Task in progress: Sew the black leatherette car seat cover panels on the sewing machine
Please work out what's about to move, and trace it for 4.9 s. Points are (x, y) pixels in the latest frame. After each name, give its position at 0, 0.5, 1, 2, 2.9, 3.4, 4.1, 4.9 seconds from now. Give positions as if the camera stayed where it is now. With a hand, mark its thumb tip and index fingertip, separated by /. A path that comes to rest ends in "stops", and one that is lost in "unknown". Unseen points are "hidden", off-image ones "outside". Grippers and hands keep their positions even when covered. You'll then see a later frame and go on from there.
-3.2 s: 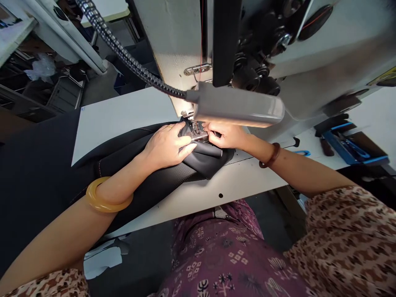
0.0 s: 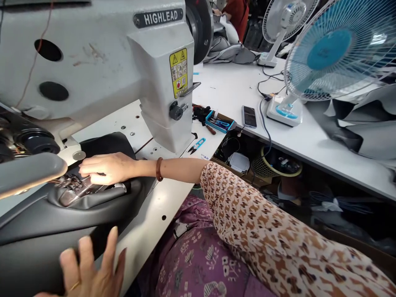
black leatherette seat cover: (71, 219) (100, 189) (128, 220) (98, 216) (105, 211) (113, 201) (114, 202) (117, 197)
right hand: (86, 174)/(86, 179) (76, 211)/(82, 205) (68, 254)/(93, 231) (76, 214)/(94, 203) (101, 202)/(107, 197) (94, 180)/(91, 176) (88, 182)/(84, 180) (93, 178)/(88, 176)

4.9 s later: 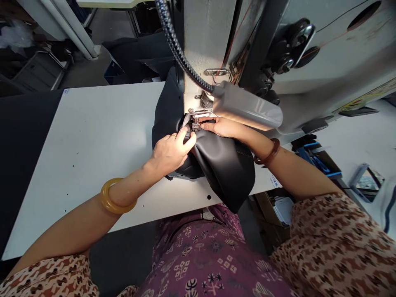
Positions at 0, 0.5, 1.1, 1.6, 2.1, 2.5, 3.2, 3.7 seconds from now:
black leatherette seat cover: (203, 150) (202, 151) (202, 150) (202, 151) (204, 150) (204, 151) (203, 153) (211, 156)
left hand: (182, 148)/(193, 135) (182, 149)/(192, 136) (183, 149)/(193, 135) (183, 150)/(193, 137) (184, 149)/(194, 136) (184, 150)/(194, 137) (190, 153)/(197, 139) (233, 134)/(221, 126)
right hand: (200, 125)/(194, 121) (201, 124)/(196, 121) (202, 125)/(195, 120) (201, 126)/(193, 121) (199, 124)/(193, 117) (200, 125)/(192, 118) (209, 148)/(202, 132) (272, 167)/(269, 156)

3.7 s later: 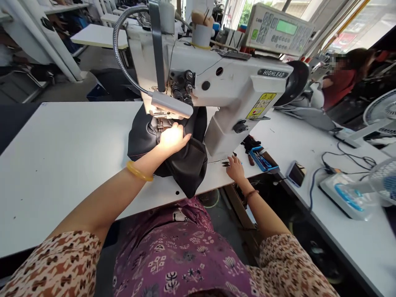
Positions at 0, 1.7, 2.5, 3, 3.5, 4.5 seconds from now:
black leatherette seat cover: (173, 153) (160, 144) (165, 150) (168, 152) (159, 157) (161, 158)
blue thread snips: (230, 163) hidden (222, 169) stops
left hand: (187, 135)/(180, 130) (171, 148)/(178, 143) (162, 171)/(159, 159) (182, 175)/(185, 169) (137, 182)/(130, 189) (154, 152)/(155, 152)
right hand: (229, 166)/(227, 157) (192, 133)/(205, 139) (189, 146)/(183, 139) (172, 138)/(174, 132) unknown

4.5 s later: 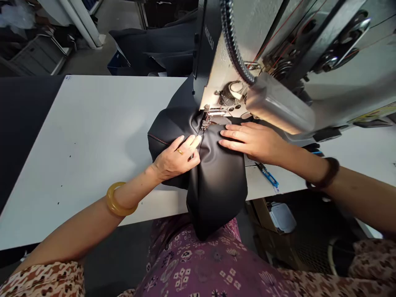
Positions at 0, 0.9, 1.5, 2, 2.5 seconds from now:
black leatherette seat cover: (204, 165) (218, 167) (215, 166) (212, 161) (189, 152)
left hand: (196, 155)/(196, 154) (199, 150)/(198, 155) (199, 147)/(200, 152) (188, 170)/(174, 152) (149, 144)/(136, 133)
right hand: (236, 144)/(220, 145) (222, 147)/(217, 148) (220, 139)/(214, 135) (236, 146)/(219, 145) (216, 150)/(219, 155)

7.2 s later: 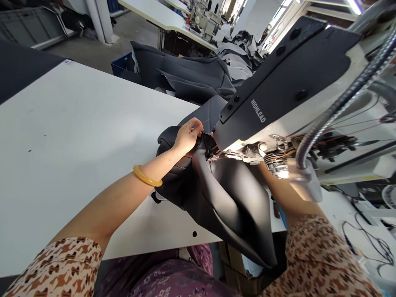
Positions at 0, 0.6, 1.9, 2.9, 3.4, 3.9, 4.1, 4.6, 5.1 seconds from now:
black leatherette seat cover: (213, 183) (214, 185) (208, 185) (213, 193) (211, 187) (212, 176) (214, 177) (210, 172) (213, 173)
blue thread snips: (276, 210) (269, 201) (266, 219) stops
left hand: (201, 126)/(201, 130) (173, 210)/(166, 222) (177, 176)/(182, 148) (189, 192)/(209, 182) (189, 183)/(203, 180) (189, 185)/(206, 185) (191, 184)/(204, 187) (198, 171)/(204, 170) (195, 192)/(198, 188)

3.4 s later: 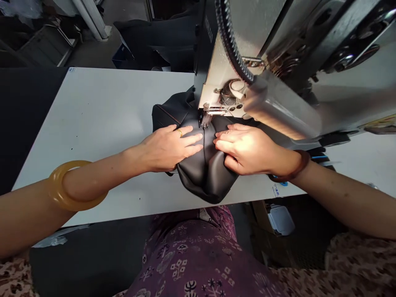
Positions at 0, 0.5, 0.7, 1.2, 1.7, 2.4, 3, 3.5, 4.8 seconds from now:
black leatherette seat cover: (201, 153) (201, 142) (203, 142) (200, 139) (200, 138) (199, 136) (195, 136) (190, 133) (202, 139)
left hand: (181, 152)/(198, 149) (180, 154)/(201, 152) (182, 153)/(199, 154) (186, 139)/(197, 138) (189, 160)/(192, 156) (181, 131)/(188, 133) (191, 146)/(188, 148) unknown
right hand: (225, 154)/(223, 153) (225, 145)/(216, 146) (224, 147)/(220, 150) (223, 133)/(213, 135) (213, 173)/(216, 155) (208, 152)/(211, 138) (204, 160)/(209, 147) (212, 151)/(211, 136) (199, 165)/(196, 167)

